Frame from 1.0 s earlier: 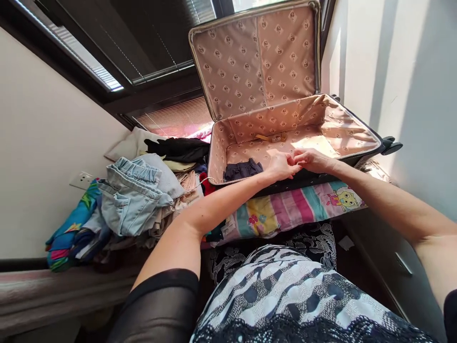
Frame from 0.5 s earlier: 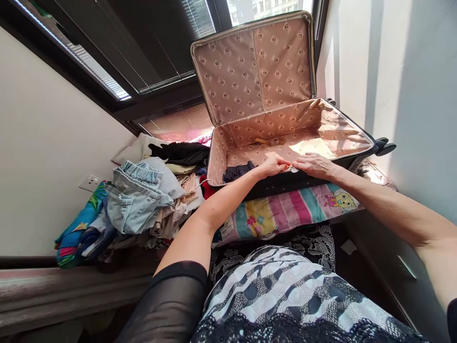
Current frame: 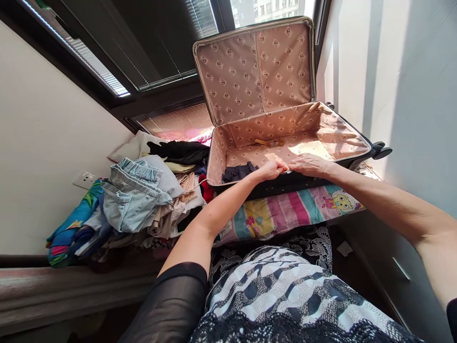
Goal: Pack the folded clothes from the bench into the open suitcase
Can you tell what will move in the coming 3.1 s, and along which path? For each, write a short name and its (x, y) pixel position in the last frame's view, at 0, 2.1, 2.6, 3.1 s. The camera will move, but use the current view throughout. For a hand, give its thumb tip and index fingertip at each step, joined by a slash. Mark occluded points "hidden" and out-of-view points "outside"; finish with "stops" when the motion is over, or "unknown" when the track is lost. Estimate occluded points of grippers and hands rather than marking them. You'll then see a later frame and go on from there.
orange strap with dark grey buckle: (271, 142) (269, 127) (264, 121) (265, 119)
right hand: (294, 167)/(294, 172) (273, 121)/(273, 123) (263, 111)/(267, 111) (261, 111)/(264, 111)

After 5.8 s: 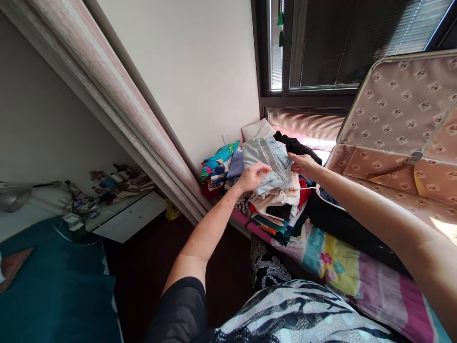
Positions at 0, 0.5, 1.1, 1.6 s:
light denim shorts: (267, 162) (265, 164) (264, 161) (294, 138)
left hand: (271, 172)/(269, 172) (258, 159)/(250, 156) (255, 156)/(251, 147) (278, 132)/(273, 118)
right hand: (285, 155)/(289, 161) (285, 151)/(291, 161) (276, 159)/(286, 161) (326, 120)/(303, 135)

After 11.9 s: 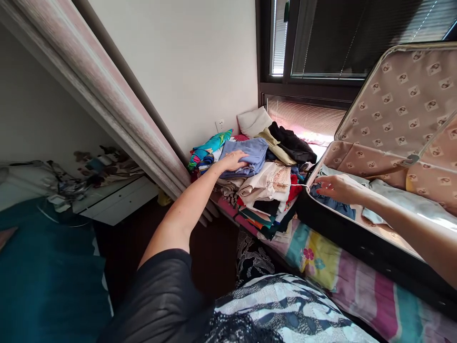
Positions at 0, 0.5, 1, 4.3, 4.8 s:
blue folded garment: (247, 155) (245, 156) (246, 156) (331, 199) (331, 199)
right hand: (318, 189)/(313, 183) (316, 193)/(311, 190) (337, 194)/(333, 188) (340, 212)/(330, 200) (353, 222)/(339, 208)

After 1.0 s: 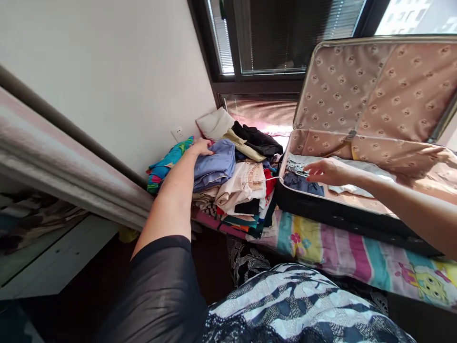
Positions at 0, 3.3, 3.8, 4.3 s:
blue folded garment: (216, 162) (302, 183) stops
blue folded garment: hidden (216, 163) (211, 158) (202, 142)
left hand: (218, 154)/(212, 150) (233, 166)/(221, 164) (235, 168)/(226, 154) (209, 130)/(200, 129)
right hand: (307, 178)/(302, 173) (312, 195)/(302, 185) (324, 200)/(311, 190) (324, 192)/(312, 183)

